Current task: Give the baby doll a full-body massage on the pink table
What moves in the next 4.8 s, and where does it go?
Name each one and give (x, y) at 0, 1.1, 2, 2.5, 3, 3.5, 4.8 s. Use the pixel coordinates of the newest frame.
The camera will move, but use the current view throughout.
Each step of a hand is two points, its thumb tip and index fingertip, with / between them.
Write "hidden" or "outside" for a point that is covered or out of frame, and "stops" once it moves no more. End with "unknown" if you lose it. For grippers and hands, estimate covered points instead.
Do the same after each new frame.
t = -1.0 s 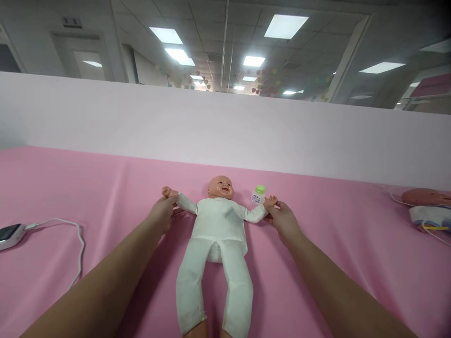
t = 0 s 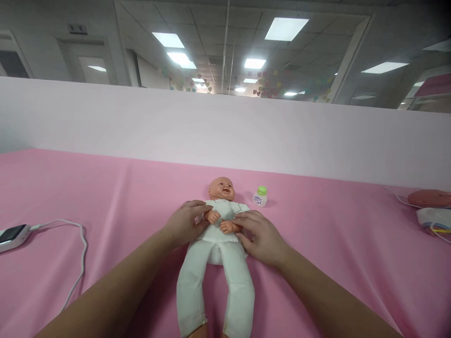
left hand: (209, 221)/(215, 210) (178, 198)/(176, 198) (212, 219)/(217, 210) (169, 199)/(167, 197) (169, 203)/(168, 199) (181, 202)/(179, 198) unknown
right hand: (241, 233)/(230, 226) (269, 205)/(273, 202) (239, 229)/(230, 217) (266, 207)/(274, 203) (267, 209)/(275, 202) (267, 208)/(276, 202) (264, 211)/(272, 202)

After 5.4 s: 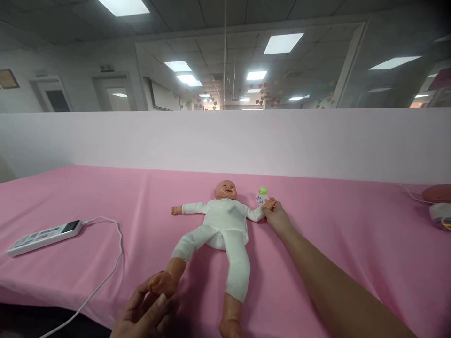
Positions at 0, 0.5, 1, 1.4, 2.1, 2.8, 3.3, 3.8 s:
right hand: (264, 207)/(269, 201) (250, 210)/(252, 193) (236, 224)/(224, 218) (253, 206)/(251, 195) (259, 201)/(265, 192) (237, 221)/(230, 210) (266, 201)/(269, 200) (262, 202)/(262, 199)

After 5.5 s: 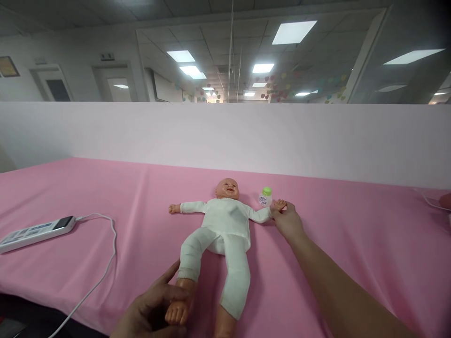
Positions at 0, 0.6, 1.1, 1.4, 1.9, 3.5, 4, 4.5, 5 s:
left hand: (188, 326)/(189, 297) (213, 247)/(214, 230) (203, 268)/(203, 250) (184, 316)/(182, 290) (192, 275)/(192, 256) (186, 305)/(187, 279) (218, 253)/(217, 234) (187, 329)/(190, 296) (196, 307)/(200, 278)
right hand: (272, 207)/(281, 202) (236, 230)/(229, 225) (253, 211)/(253, 204) (274, 210)/(276, 209) (271, 204)/(279, 199) unknown

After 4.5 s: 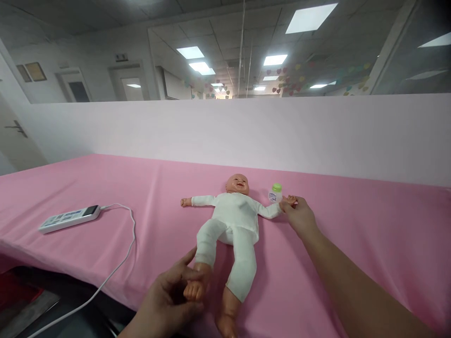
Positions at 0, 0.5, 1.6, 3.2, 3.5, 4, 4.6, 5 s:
left hand: (201, 305)/(202, 278) (209, 287)/(212, 262) (193, 315)/(198, 291) (195, 208)/(192, 193) (194, 205)/(186, 204) (204, 187)/(198, 186) (228, 207)/(233, 206) (200, 189)/(202, 190)
right hand: (283, 202)/(289, 200) (277, 199)/(285, 191) (289, 206)/(293, 204) (231, 324)/(233, 293) (243, 322)/(251, 285) (250, 281)/(250, 253) (236, 215)/(239, 206) (252, 296)/(252, 267)

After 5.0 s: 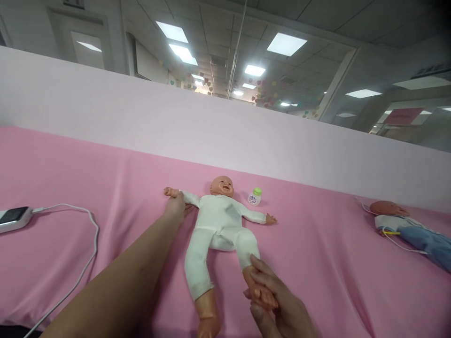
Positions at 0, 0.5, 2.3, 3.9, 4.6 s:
left hand: (184, 191)/(185, 191) (201, 194)/(200, 190) (211, 200)/(210, 193) (209, 200)/(206, 195) (194, 187)/(195, 193)
right hand: (252, 305)/(249, 275) (249, 317)/(247, 286) (243, 308)/(241, 276) (243, 297)/(244, 271) (239, 273)/(238, 255)

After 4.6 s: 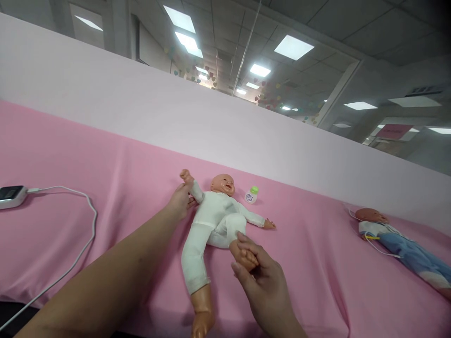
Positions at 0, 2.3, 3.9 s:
left hand: (195, 180)/(194, 186) (204, 191)/(202, 190) (211, 196)/(210, 190)

